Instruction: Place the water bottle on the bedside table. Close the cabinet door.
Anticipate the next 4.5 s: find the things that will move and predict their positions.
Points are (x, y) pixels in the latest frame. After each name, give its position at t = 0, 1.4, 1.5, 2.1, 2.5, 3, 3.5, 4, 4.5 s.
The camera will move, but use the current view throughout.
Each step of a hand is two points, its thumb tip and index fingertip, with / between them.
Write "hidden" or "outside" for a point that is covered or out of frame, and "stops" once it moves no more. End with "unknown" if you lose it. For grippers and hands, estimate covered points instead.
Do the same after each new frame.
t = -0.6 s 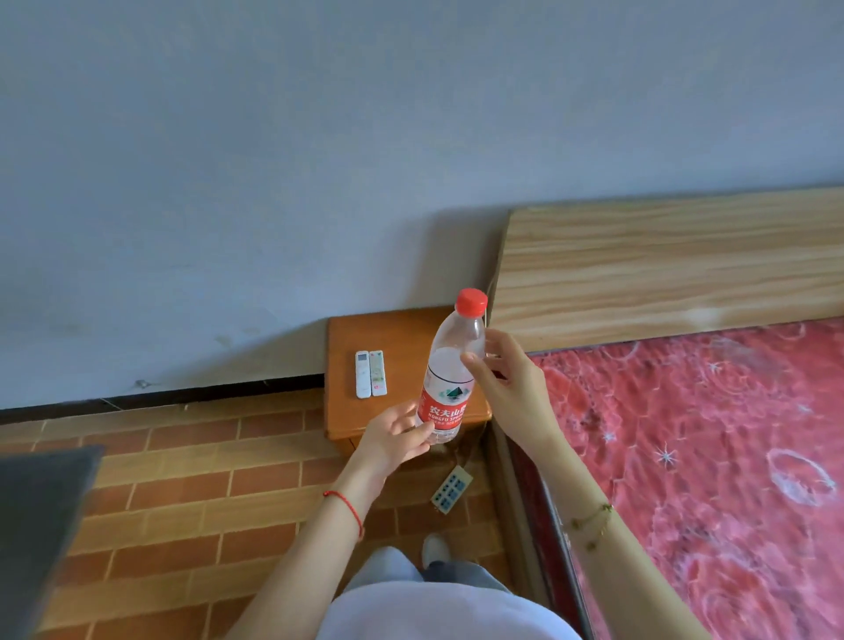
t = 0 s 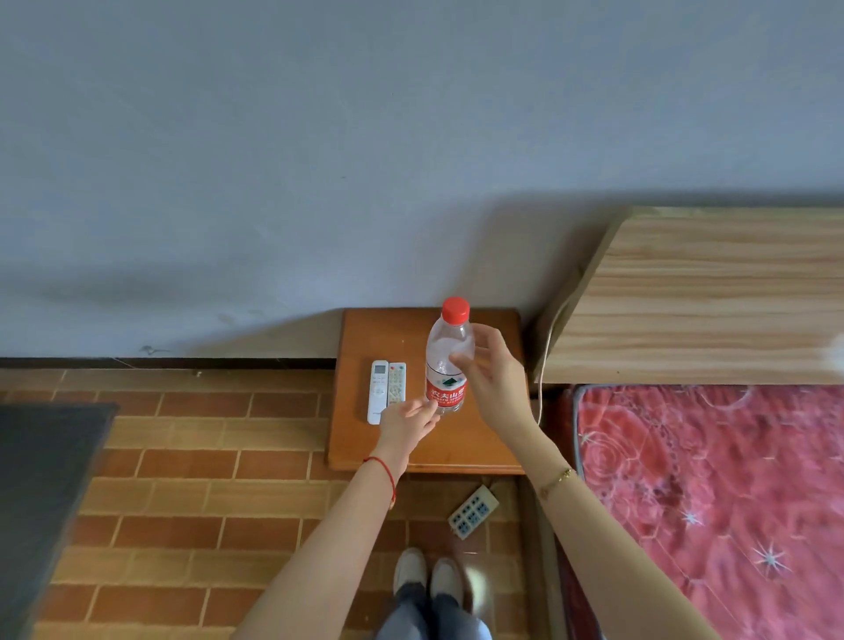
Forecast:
clear water bottle with red cap: (448, 360) (426, 375) (426, 375) (426, 375) (426, 375) (426, 375) (426, 375) (426, 375) hidden
left hand: (433, 406)/(430, 406) (404, 405)/(401, 393) (396, 408)/(392, 392) (338, 436)/(336, 387) (293, 560)/(293, 482) outside/(198, 599) outside outside unknown
right hand: (454, 350)/(467, 326) (432, 388)/(448, 362) (437, 392)/(458, 367) (475, 424)/(498, 376) (502, 532)/(535, 453) (475, 623)/(505, 519) outside/(200, 587) outside unknown

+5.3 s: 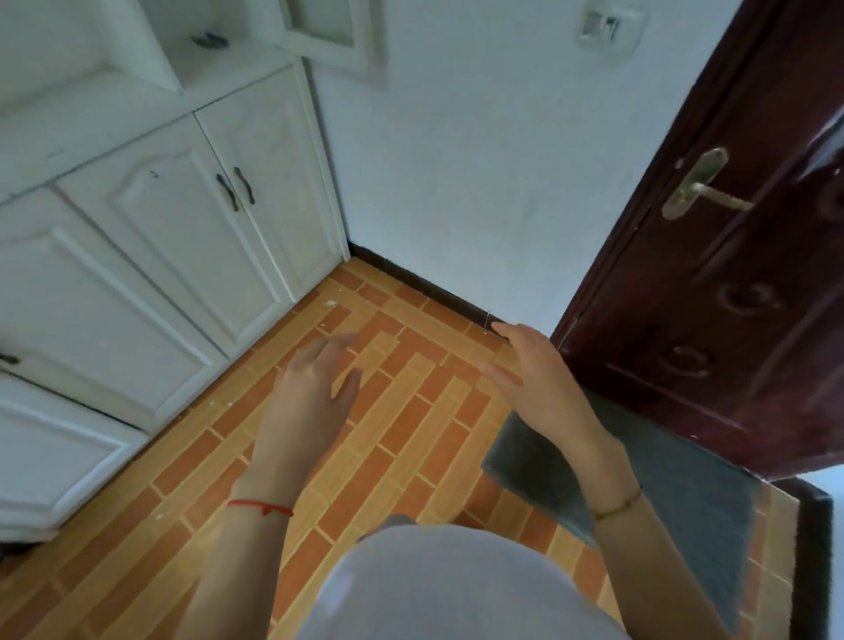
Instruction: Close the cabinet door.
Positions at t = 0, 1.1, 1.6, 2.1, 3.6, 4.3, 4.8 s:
white cabinet door with glass panel: (323, 24) (323, 24) (323, 24) (323, 24) outside outside outside
left hand: (359, 370)/(358, 333) (271, 128)/(267, 111) (285, 87)/(278, 74) (290, 61)/(282, 47) outside outside outside
right hand: (481, 359)/(493, 319) (339, 113)/(341, 101) (339, 77)/(340, 68) (332, 56)/(332, 47) outside outside outside

